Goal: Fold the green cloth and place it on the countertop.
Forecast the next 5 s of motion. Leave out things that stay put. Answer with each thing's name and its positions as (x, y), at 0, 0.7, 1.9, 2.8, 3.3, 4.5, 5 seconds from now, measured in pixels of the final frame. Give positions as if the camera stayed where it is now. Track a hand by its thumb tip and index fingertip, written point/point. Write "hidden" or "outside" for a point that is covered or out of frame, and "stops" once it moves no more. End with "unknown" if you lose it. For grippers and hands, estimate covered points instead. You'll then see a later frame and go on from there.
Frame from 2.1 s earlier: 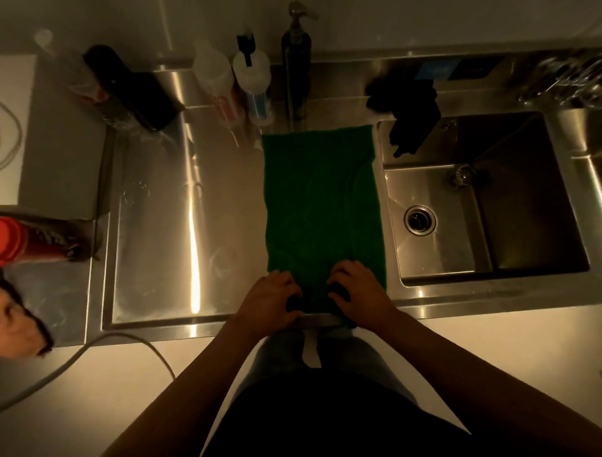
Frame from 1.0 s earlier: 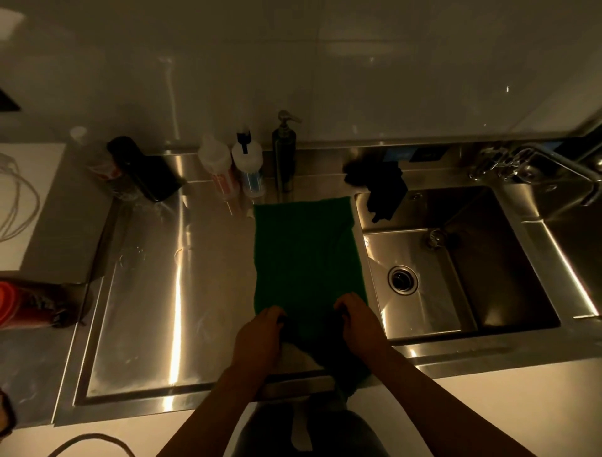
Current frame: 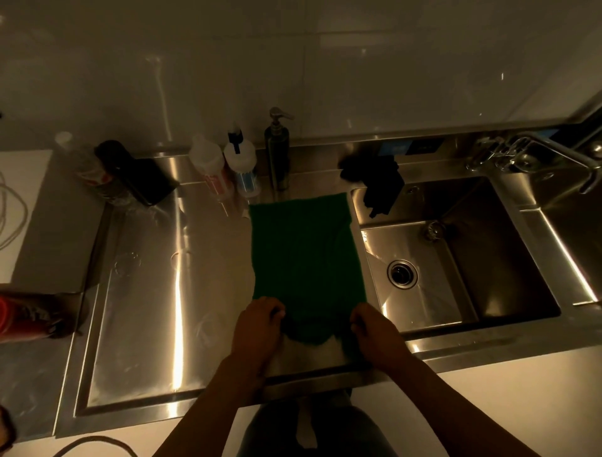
green cloth: (307, 269) (304, 258) stops
left hand: (277, 309)/(280, 307) (293, 314)/(299, 304) (257, 282)/(256, 268) (247, 200)/(246, 202) (250, 202)/(248, 197) (255, 306)/(255, 306) (267, 318)/(262, 313)
right hand: (354, 326)/(351, 324) (352, 316)/(349, 298) (352, 280)/(351, 276) (355, 190)/(354, 192) (349, 195)/(349, 192) (357, 301)/(360, 301) (358, 313)/(361, 311)

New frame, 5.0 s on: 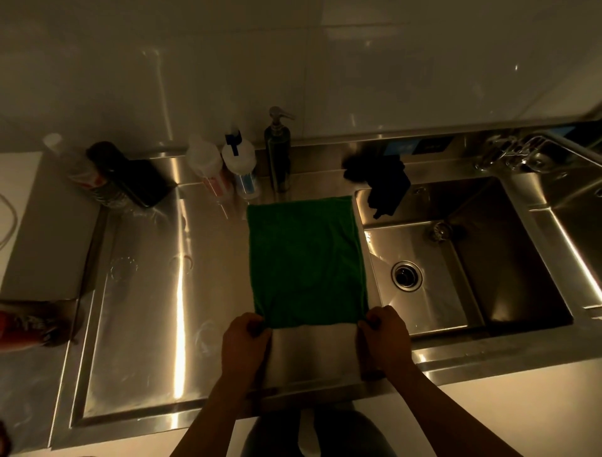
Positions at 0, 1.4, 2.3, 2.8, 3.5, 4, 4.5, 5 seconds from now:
green cloth: (307, 262) (306, 267) (305, 249) (303, 268) (296, 273) (299, 290) (295, 299) (290, 286)
left hand: (267, 327)/(263, 321) (235, 306)/(240, 293) (265, 267)/(266, 254) (263, 291)/(268, 275) (331, 328)/(331, 306) (313, 365)/(309, 336) (287, 373)/(292, 346) (263, 330)/(265, 309)
right hand: (362, 321)/(365, 320) (381, 288)/(376, 278) (352, 253)/(357, 241) (341, 311)/(350, 304) (357, 294)/(348, 274) (351, 361)/(344, 332) (340, 367)/(334, 351) (330, 308)/(324, 298)

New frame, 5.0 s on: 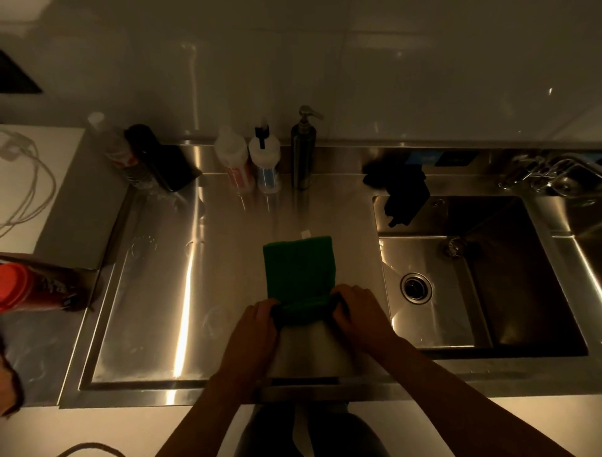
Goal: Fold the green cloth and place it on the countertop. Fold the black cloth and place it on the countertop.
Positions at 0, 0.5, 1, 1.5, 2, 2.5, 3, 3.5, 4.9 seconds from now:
green cloth: (300, 280) (298, 263) (295, 262) (229, 235) (201, 206) stops
black cloth: (403, 192) (403, 192) (403, 192) (403, 192) (403, 192) (403, 192) (403, 192) (394, 189) (332, 220)
left hand: (270, 318)/(274, 300) (258, 240)/(264, 232) (287, 283)/(276, 254) (215, 252)/(208, 226) (184, 228)/(182, 198) (180, 230)/(185, 205) (304, 207)/(304, 189) (335, 210)/(330, 193) (317, 189)/(320, 180)
right hand: (337, 305)/(333, 295) (328, 233)/(327, 229) (307, 277)/(317, 247) (239, 252)/(246, 223) (210, 222)/(218, 195) (226, 228)/(229, 206) (340, 219)/(343, 203) (402, 191)/(410, 177) (366, 170)/(351, 162)

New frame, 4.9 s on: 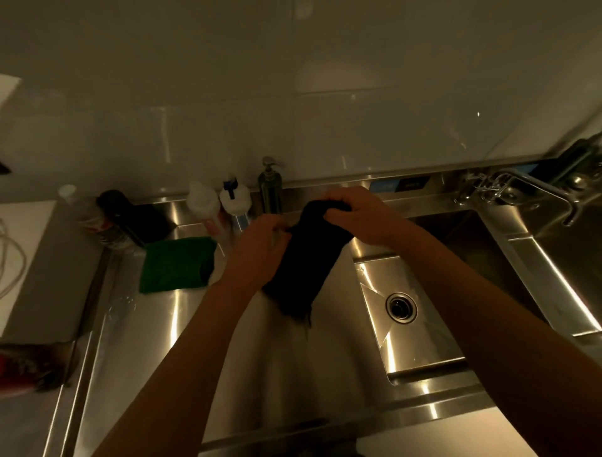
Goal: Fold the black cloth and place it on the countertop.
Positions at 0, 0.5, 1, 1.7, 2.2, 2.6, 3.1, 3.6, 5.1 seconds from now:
black cloth: (307, 257) (298, 247) (297, 294) (298, 319) (303, 333) (305, 339) (305, 309) (298, 214) (309, 296)
left hand: (286, 233)/(288, 224) (260, 214)/(262, 215) (269, 334)/(278, 318) (310, 397)/(308, 391) (290, 307)/(296, 301) (298, 285)/(305, 259) (285, 243)/(282, 242) (250, 168)/(250, 167) (271, 262)/(272, 261)
right hand: (326, 212)/(313, 206) (336, 205)/(330, 197) (343, 301)/(335, 297) (339, 372)/(324, 366) (332, 300)/(329, 279) (332, 295)/(335, 277) (350, 252)/(348, 254) (363, 166)/(360, 169) (358, 273)/(357, 274)

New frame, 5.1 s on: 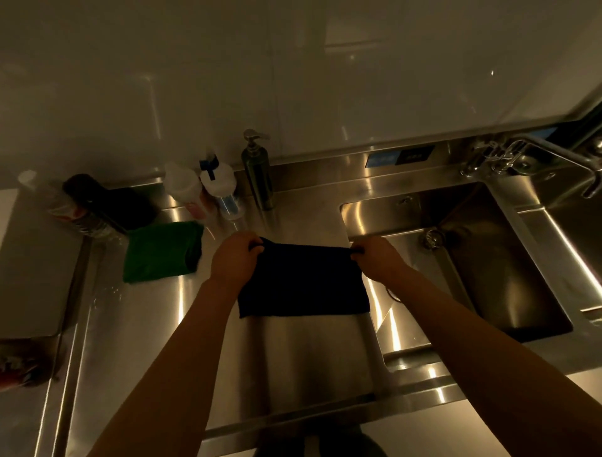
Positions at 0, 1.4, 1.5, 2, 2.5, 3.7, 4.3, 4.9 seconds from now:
left hand: (260, 247)/(261, 246) (390, 314)/(363, 291) (389, 302)/(361, 289) (363, 289)/(354, 284) (355, 301)/(351, 293) (356, 324)/(360, 309) (349, 327)/(346, 308) (341, 319)/(337, 312)
right hand: (354, 256)/(352, 256) (362, 278)/(368, 274) (364, 278)/(368, 274) (360, 274)/(361, 273) (360, 268)/(361, 267) (366, 278)/(370, 280) (355, 275)/(371, 271) (349, 282)/(357, 281)

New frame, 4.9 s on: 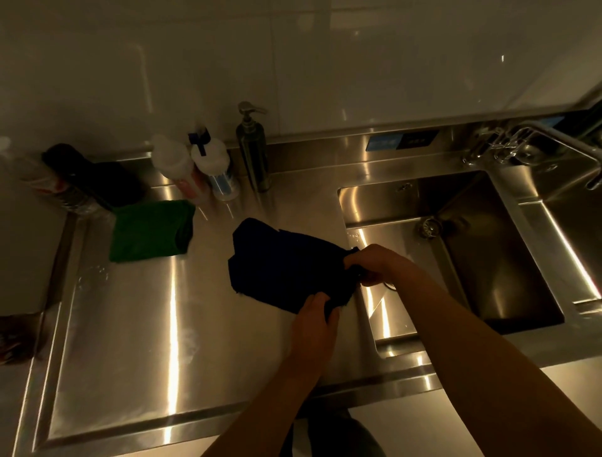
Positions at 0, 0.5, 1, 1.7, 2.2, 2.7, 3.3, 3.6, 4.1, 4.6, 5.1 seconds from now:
black cloth: (290, 268) (281, 263) (263, 258) (257, 256) (280, 281) (280, 289) (276, 288) (278, 291) (251, 286) (147, 233) (142, 222)
left hand: (335, 305)/(331, 298) (291, 284)/(287, 273) (222, 261)/(228, 260) (299, 302)/(286, 278) (259, 337)/(268, 317) (252, 334)/(259, 311) (229, 276)/(231, 263) (257, 305)/(244, 279) (225, 291)/(216, 281) (109, 234)/(101, 223) (131, 240)/(119, 212)
right hand: (343, 268)/(352, 267) (326, 244)/(330, 241) (259, 223)/(264, 222) (293, 257)/(285, 242) (322, 313)/(314, 290) (313, 327)/(303, 311) (312, 271)/(310, 255) (295, 301)/(305, 276) (270, 287)/(278, 275) (169, 224)/(175, 207) (155, 230)/(160, 202)

